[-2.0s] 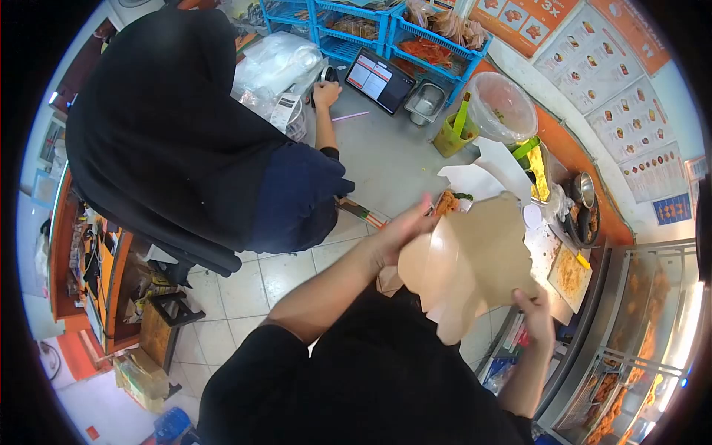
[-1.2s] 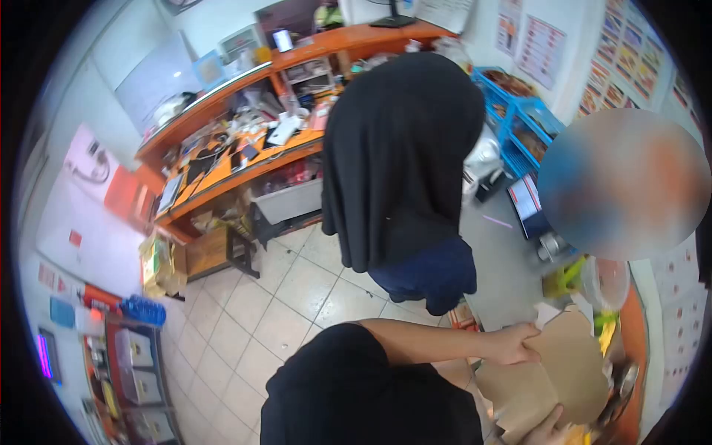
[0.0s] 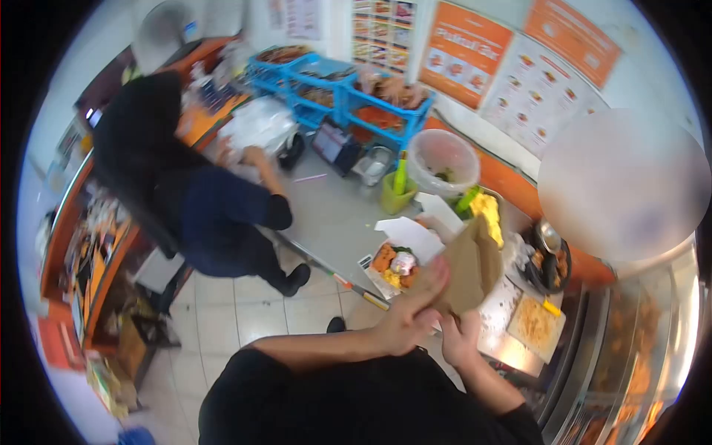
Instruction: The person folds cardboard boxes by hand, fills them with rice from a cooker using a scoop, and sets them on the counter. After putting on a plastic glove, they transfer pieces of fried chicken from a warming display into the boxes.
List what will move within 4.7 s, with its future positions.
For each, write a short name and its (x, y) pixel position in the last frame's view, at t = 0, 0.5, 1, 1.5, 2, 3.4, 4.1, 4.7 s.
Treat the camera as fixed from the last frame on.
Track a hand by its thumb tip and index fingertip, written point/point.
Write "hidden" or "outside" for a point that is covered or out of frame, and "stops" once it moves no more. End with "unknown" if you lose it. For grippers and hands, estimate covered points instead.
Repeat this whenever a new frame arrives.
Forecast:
stack of flat brown cardboard box blanks: (469, 269) (385, 283) (417, 290) (396, 280) (367, 259) (524, 288) (510, 304) (510, 304)
brown cardboard takeaway box: hidden hidden hidden hidden hidden hidden (465, 261) (255, 245)
left hand: (439, 314)/(443, 266) (394, 231)/(403, 230) (370, 275)/(370, 269) (345, 280)/(345, 272) (288, 210)/(316, 216) (552, 297)/(553, 287) (456, 227)/(454, 212) (235, 229)/(234, 211)
right hand: (440, 306)/(437, 304) (394, 292)/(388, 278) (400, 279)/(405, 272) (377, 264)/(379, 259) (361, 252)/(365, 237) (558, 311)/(568, 304) (471, 247)/(465, 237) (247, 225)/(245, 226)

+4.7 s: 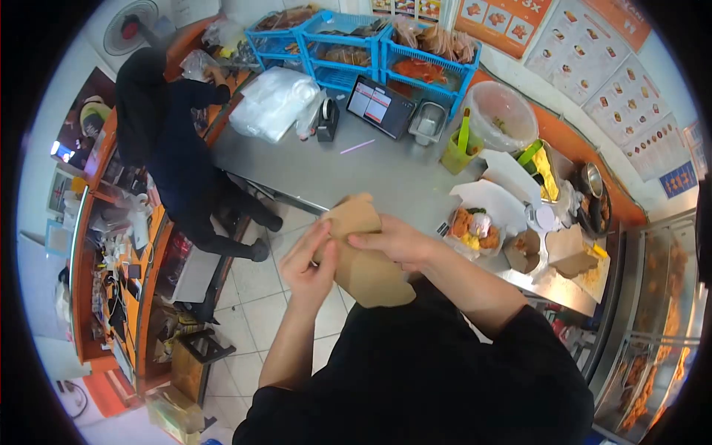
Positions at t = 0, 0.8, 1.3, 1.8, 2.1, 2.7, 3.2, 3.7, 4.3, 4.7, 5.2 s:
brown cardboard takeaway box: (365, 254) (241, 321) (271, 285) (248, 208) (252, 187) (252, 238) (295, 308) (395, 412) (392, 418) (365, 403) (299, 310)
left hand: (330, 240)/(324, 218) (207, 331)/(192, 302) (232, 272)/(239, 257) (220, 192)/(227, 181) (226, 175)/(232, 170) (240, 231)/(242, 209) (279, 288)/(289, 269) (380, 396)/(390, 375) (373, 408)/(384, 390) (348, 382)/(350, 372) (267, 271)/(289, 263)
right hand: (350, 233)/(338, 230) (221, 317)/(219, 313) (357, 177)/(356, 162) (344, 151)/(345, 146) (268, 200)/(265, 191) (247, 258)/(239, 232) (286, 326)/(296, 298) (373, 423)/(374, 402) (376, 424)/(383, 394) (377, 394)/(373, 365) (285, 326)/(288, 312)

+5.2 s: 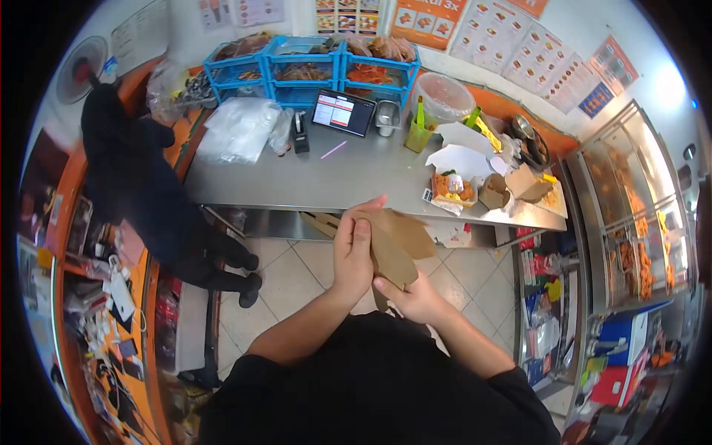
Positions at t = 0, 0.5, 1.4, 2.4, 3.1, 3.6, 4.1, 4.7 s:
brown cardboard takeaway box: (396, 245) (387, 264) (368, 249) (359, 285) (386, 276) (388, 286) stops
left hand: (365, 214)/(378, 204) (358, 225)/(373, 226) (329, 258)/(341, 223) (333, 273)/(336, 270) (370, 282)/(358, 272) (374, 290)/(365, 275) (376, 292)/(372, 275) (373, 290)/(366, 281)
right hand: (381, 275)/(376, 264) (448, 236)/(385, 227) (326, 339)/(341, 250) (393, 244)/(348, 250) (382, 275)/(377, 263) (385, 288)/(376, 277) stops

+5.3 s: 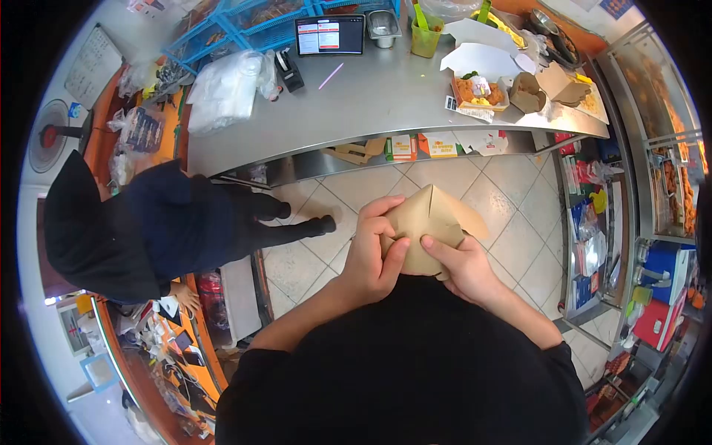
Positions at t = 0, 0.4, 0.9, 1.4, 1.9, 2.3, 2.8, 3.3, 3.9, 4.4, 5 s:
brown cardboard takeaway box: (428, 229) (488, 209) (539, 181) (536, 180) (571, 157) (574, 174) (565, 182) (566, 182) (572, 186) (562, 190) (567, 188)
left hand: (408, 239)/(394, 229) (469, 221)/(461, 214) (535, 193)/(512, 148) (537, 198)/(526, 183) (578, 178)/(557, 132) (570, 196)/(565, 185) (559, 194)/(556, 181) (552, 198)/(552, 167) (558, 197)/(558, 163) (549, 209)/(549, 175) (559, 204)/(544, 161)
right hand: (424, 239)/(413, 227) (486, 214)/(469, 202) (541, 184)/(521, 173) (532, 174)/(513, 172) (571, 163)/(551, 153) (571, 175)/(555, 166) (565, 187)/(549, 182) (567, 201)/(549, 189) (574, 198)/(556, 184) (561, 199)/(544, 189) (562, 207)/(547, 200)

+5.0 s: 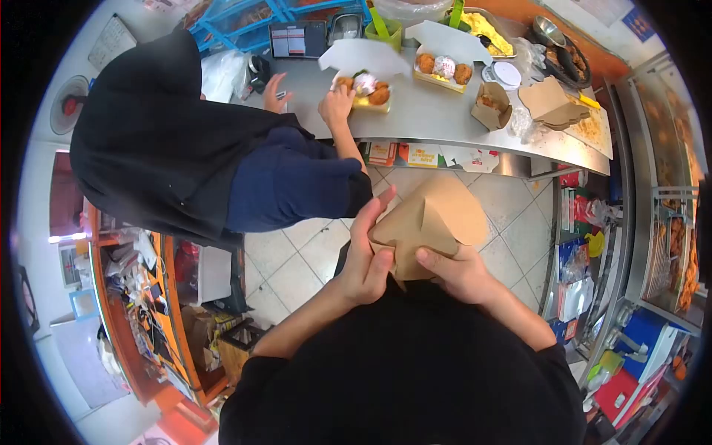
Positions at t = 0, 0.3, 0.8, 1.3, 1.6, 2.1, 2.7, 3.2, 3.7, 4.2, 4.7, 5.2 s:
brown cardboard takeaway box: (427, 228) (360, 290) (302, 354) (365, 357) (430, 377) (513, 377) (543, 313) (577, 238) (558, 172) (571, 116) (578, 97) (576, 88)
left hand: (389, 247)/(374, 192) (334, 240)/(379, 222) (277, 341)/(289, 306) (343, 351)/(348, 331) (406, 377)/(426, 365) (521, 378)/(534, 342) (546, 326)/(553, 303) (586, 237)/(581, 228) (551, 166)/(541, 153) (567, 122)/(564, 113) (587, 98)/(563, 71) (597, 108)/(552, 67)
right hand: (419, 251)/(405, 238) (381, 330)/(355, 285) (291, 367)/(278, 328) (361, 359)/(356, 342) (436, 372)/(425, 357) (522, 379)/(512, 361) (536, 338)/(539, 326) (590, 224)/(567, 217) (563, 169)/(548, 162) (577, 110)/(560, 108) (584, 93)/(565, 95) (583, 82)/(568, 83)

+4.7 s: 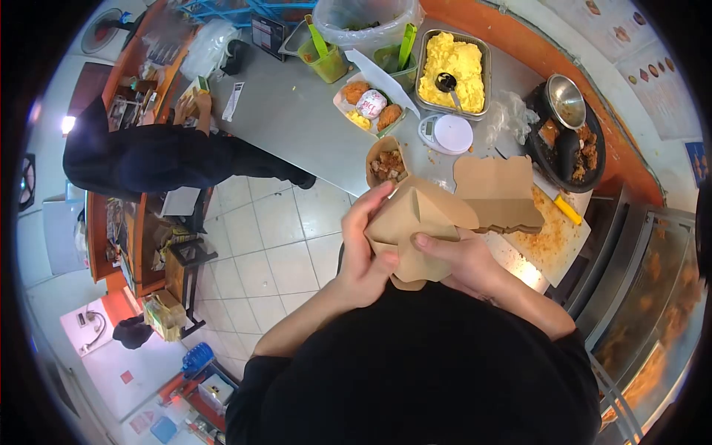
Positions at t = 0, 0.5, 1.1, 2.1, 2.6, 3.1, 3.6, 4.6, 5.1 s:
brown cardboard takeaway box: (416, 231) (455, 210) (438, 190) (447, 186) stops
brown cardboard takeaway box: hidden hidden hidden (449, 156) (320, 245) (249, 307) (241, 317) (258, 328) (255, 312)
left hand: (405, 246)/(381, 194) (449, 260)/(425, 168) (444, 224)/(415, 176) (383, 186)/(369, 124) (290, 222)/(302, 192) (223, 290)/(204, 277) (222, 302)/(205, 288) (244, 322)/(243, 316) (238, 319)/(238, 287)
right hand: (417, 234)/(406, 218) (456, 212)/(443, 198) (491, 236)/(487, 211) (505, 157)/(499, 150) (334, 241)/(333, 223) (247, 278)/(264, 255) (243, 295)/(259, 269) (266, 323)/(275, 302) (267, 297)/(274, 286)

